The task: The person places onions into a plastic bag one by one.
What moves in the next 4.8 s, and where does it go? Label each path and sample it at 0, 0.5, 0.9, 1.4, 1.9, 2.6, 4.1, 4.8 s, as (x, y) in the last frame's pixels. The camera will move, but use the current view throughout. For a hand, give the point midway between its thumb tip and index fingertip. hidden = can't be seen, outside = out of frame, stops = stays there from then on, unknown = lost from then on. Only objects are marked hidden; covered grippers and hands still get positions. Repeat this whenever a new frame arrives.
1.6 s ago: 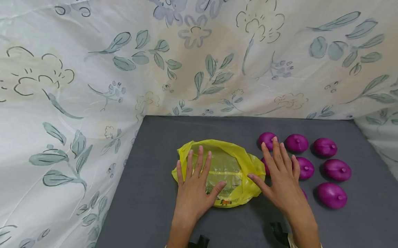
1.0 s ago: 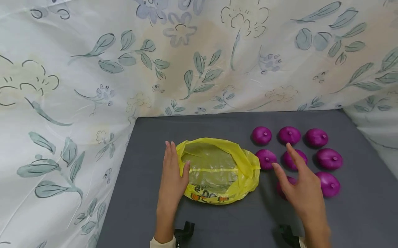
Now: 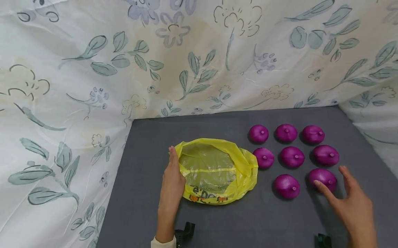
purple onion: (323, 180) (322, 183) (323, 184) (313, 165) (254, 147) (211, 146) (192, 155) (188, 156)
right hand: (335, 175) (326, 178) (327, 178) (316, 161) (256, 147) (212, 146) (189, 154) (185, 154)

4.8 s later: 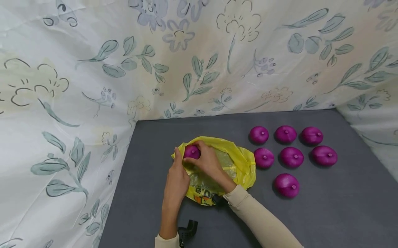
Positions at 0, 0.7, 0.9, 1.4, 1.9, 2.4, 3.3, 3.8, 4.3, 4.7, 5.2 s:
right hand: (189, 152) (190, 154) (193, 154) (205, 146) (243, 131) (288, 138) (313, 168) (304, 180) (306, 184) (291, 183) (287, 181)

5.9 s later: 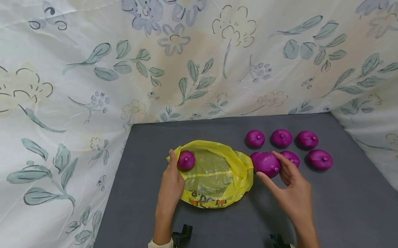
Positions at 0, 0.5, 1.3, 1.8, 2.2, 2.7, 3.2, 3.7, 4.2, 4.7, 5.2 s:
purple onion: (266, 165) (242, 151) (222, 152) (215, 153) (210, 154) (206, 155) (205, 155) (204, 153) (204, 156) stops
right hand: (268, 163) (245, 152) (223, 152) (215, 153) (209, 154) (205, 153) (204, 153) (203, 150) (203, 155) (204, 156) (206, 155)

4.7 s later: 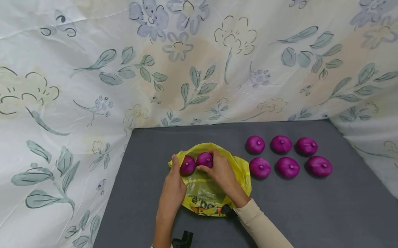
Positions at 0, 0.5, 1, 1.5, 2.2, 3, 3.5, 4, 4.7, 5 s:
right hand: (205, 160) (207, 159) (212, 152) (246, 143) (323, 144) (355, 156) (332, 159) (324, 161) (326, 162) (323, 159)

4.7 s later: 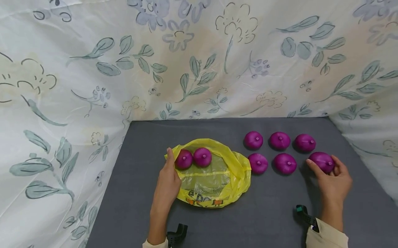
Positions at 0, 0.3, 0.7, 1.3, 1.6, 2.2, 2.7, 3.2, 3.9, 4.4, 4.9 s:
purple onion: (322, 163) (319, 160) (306, 152) (272, 146) (257, 146) (233, 149) (224, 152) (222, 155) stops
right hand: (323, 159) (320, 157) (308, 150) (274, 145) (257, 144) (231, 149) (221, 153) (219, 155) (219, 156) (221, 153) (235, 144)

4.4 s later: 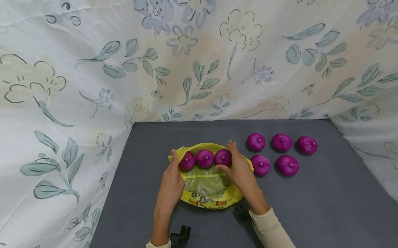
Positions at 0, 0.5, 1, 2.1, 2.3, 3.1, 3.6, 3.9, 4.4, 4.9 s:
right hand: (223, 156) (237, 147) (266, 142) (325, 153) (318, 156) (297, 157) (293, 157) (292, 159) stops

